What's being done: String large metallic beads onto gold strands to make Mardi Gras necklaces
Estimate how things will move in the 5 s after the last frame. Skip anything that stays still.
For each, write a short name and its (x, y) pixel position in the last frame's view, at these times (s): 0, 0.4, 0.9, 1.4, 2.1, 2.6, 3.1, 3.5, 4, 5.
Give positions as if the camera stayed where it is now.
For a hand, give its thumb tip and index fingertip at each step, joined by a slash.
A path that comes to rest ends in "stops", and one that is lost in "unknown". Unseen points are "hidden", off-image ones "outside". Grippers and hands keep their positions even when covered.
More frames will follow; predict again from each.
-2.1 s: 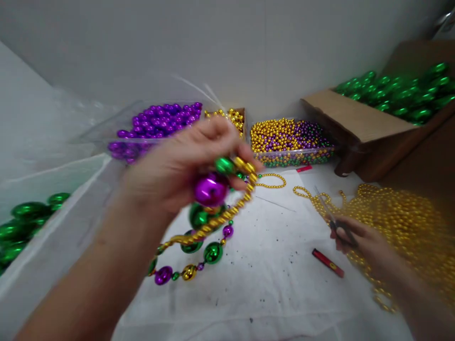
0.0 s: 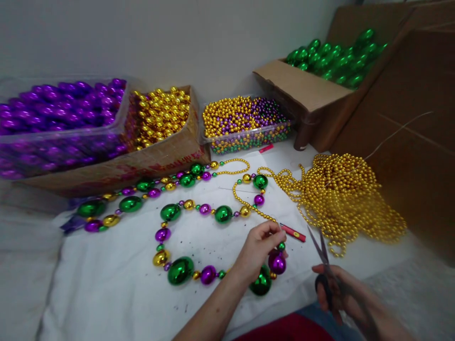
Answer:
black-handled scissors: (326, 269) (327, 269) (338, 289) (305, 260) (303, 283) (301, 269) (301, 263) (309, 268) (339, 300) (295, 295)
left hand: (289, 235)/(283, 239) (302, 255)/(302, 254) (293, 257)/(298, 247) (268, 247)/(260, 233) (271, 251)/(270, 243) (279, 254)/(279, 244) (276, 249)/(278, 244) (275, 245)/(277, 243) (275, 244)/(276, 243) (272, 244)/(272, 238)
right hand: (335, 288)/(313, 270) (323, 277)/(314, 256) (330, 304)/(328, 277) (310, 275)/(306, 259) (278, 258)/(267, 233) (307, 264)/(303, 260) (315, 272)/(304, 254) (322, 282)/(313, 261) outside/(324, 313) (293, 305)/(285, 294)

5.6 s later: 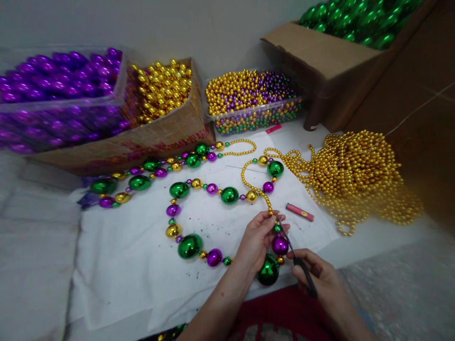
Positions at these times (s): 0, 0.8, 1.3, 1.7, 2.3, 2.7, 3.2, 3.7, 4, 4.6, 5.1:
black-handled scissors: (297, 260) (296, 260) (295, 259) (294, 260) (292, 258) (291, 257) (303, 253) (313, 212) (312, 212) (312, 214) (313, 216)
red lighter: (300, 212) (300, 212) (300, 212) (300, 212) (300, 212) (300, 212) (300, 212) (300, 212) (300, 212) (292, 208) (301, 230)
left hand: (277, 218)/(277, 214) (277, 217)/(278, 213) (276, 216)/(278, 213) (276, 216)/(277, 213) (276, 217)/(275, 212) (275, 218)/(273, 209) (276, 218)/(274, 208) (271, 218)/(271, 213) (270, 216)/(271, 215) (269, 219)/(271, 217) (281, 240)/(279, 217)
right hand: (291, 267)/(288, 261) (297, 271)/(289, 265) (290, 266)/(287, 264) (290, 267)/(285, 265) (287, 261)/(284, 263) (286, 260)/(282, 259) (298, 258)/(297, 251) (320, 223)/(320, 215) (317, 226)/(320, 218) (294, 211)/(294, 211) (299, 236)/(298, 236)

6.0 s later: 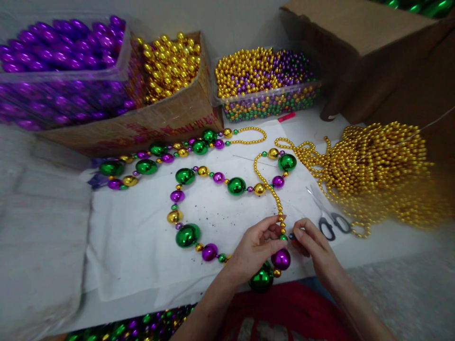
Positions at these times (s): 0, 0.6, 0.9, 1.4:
red lighter: (297, 241) (295, 236) (293, 237) (300, 221)
right hand: (296, 230)/(296, 238) (293, 225)/(294, 232) (291, 227)/(293, 233) (300, 218)/(298, 222)

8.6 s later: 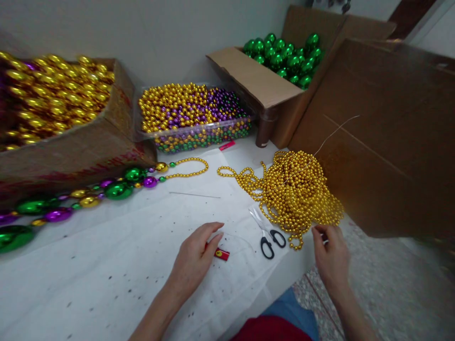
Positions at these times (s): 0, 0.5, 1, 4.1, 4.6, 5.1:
long strand of small gold beads: (299, 197) (313, 220) (258, 241) outside outside outside
left hand: (222, 233)/(225, 226) (238, 236)/(243, 231) (249, 261)/(253, 264) outside outside outside
right hand: (310, 229)/(309, 228) (333, 218)/(330, 219) (238, 332)/(242, 339) unknown

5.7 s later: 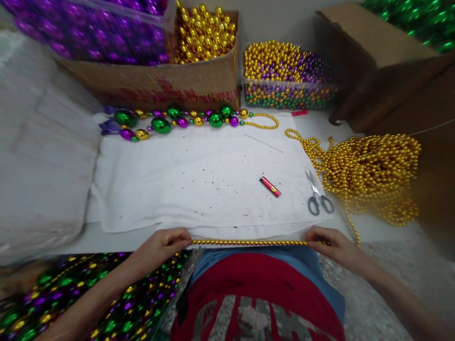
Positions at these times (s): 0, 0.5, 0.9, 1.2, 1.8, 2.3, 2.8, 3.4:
long strand of small gold beads: (249, 242) (256, 250) (257, 249) (245, 241) (246, 241) (248, 243) (256, 202) (255, 204)
left hand: (190, 242)/(187, 250) (184, 253)/(185, 258) (182, 255)/(185, 258) (189, 244)/(184, 251) (193, 243)/(184, 251) (187, 240)/(181, 248) (208, 184)/(213, 184) (243, 210)/(245, 212)

